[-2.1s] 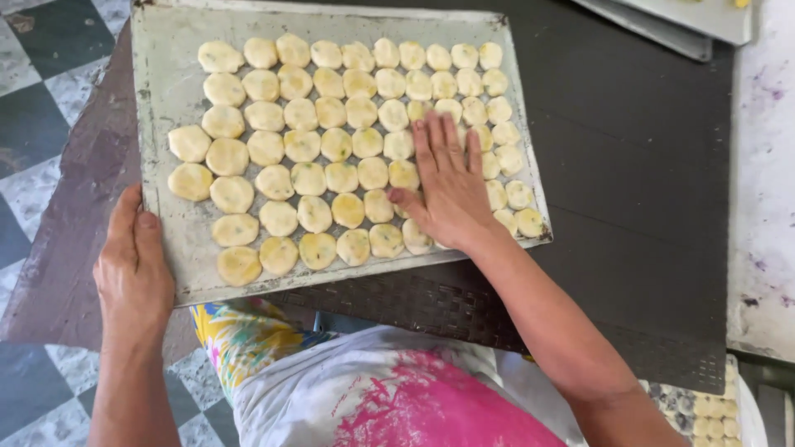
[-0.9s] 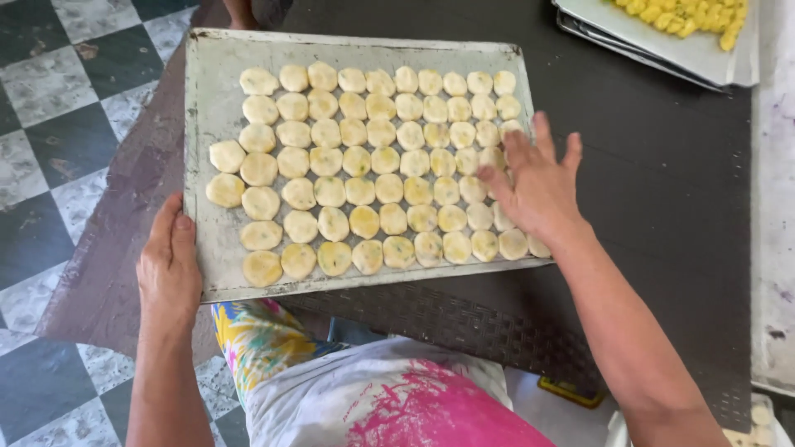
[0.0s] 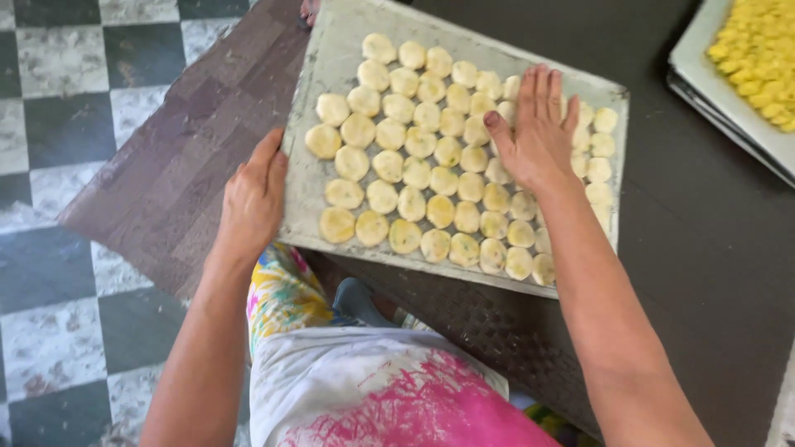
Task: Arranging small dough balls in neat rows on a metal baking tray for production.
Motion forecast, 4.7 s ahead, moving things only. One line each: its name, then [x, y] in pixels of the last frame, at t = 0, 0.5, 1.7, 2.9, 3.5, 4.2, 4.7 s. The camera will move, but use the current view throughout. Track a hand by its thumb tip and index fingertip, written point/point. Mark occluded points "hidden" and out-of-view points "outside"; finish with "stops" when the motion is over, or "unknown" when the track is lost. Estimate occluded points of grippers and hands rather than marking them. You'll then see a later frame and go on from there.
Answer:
metal baking tray of flattened pale dough rounds: [460, 147] [456, 150] [457, 160] [473, 162] [467, 163] [460, 165] [453, 146]
right hand: [486, 114]/[533, 73] [423, 116]/[462, 70] [296, 142]/[343, 80] [413, 257]/[449, 167] [366, 245]/[407, 167] [344, 183]/[390, 116] [363, 118]/[394, 58]

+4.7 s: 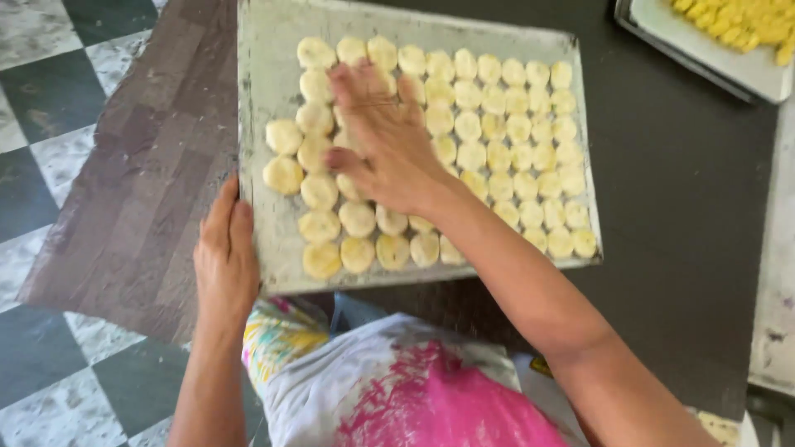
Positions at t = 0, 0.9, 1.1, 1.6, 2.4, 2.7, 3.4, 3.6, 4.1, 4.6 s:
metal baking tray of flattened pale dough rounds: [420, 147] [425, 122] [428, 119] [436, 116] [422, 103] [413, 130] [465, 170] [546, 242] [654, 266] [654, 266]
left hand: [240, 205]/[238, 177] [239, 198]/[230, 174] [240, 195]/[231, 168] [228, 140]/[228, 106] [202, 63]/[232, 70] [226, 63]/[235, 65] [331, 6]/[332, 28] [484, 53]/[467, 61] [389, 28]/[414, 51] outside
right hand: [322, 152]/[337, 72] [511, 106]/[541, 49] [519, 111]/[544, 61] [519, 178]/[550, 137] [574, 201]/[613, 200] [550, 238]/[570, 264] [499, 399]/[472, 383] outside [503, 373]/[508, 390] [425, 59]/[436, 74]

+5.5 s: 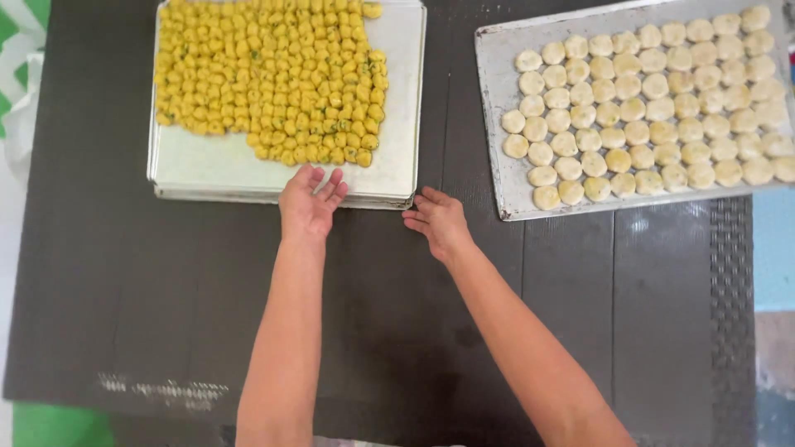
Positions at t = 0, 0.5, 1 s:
metal tray of small yellow balls: [286, 89] [374, 125] [360, 80]
right hand: [421, 202]/[428, 192] [403, 200]/[404, 191] [409, 173]/[415, 179]

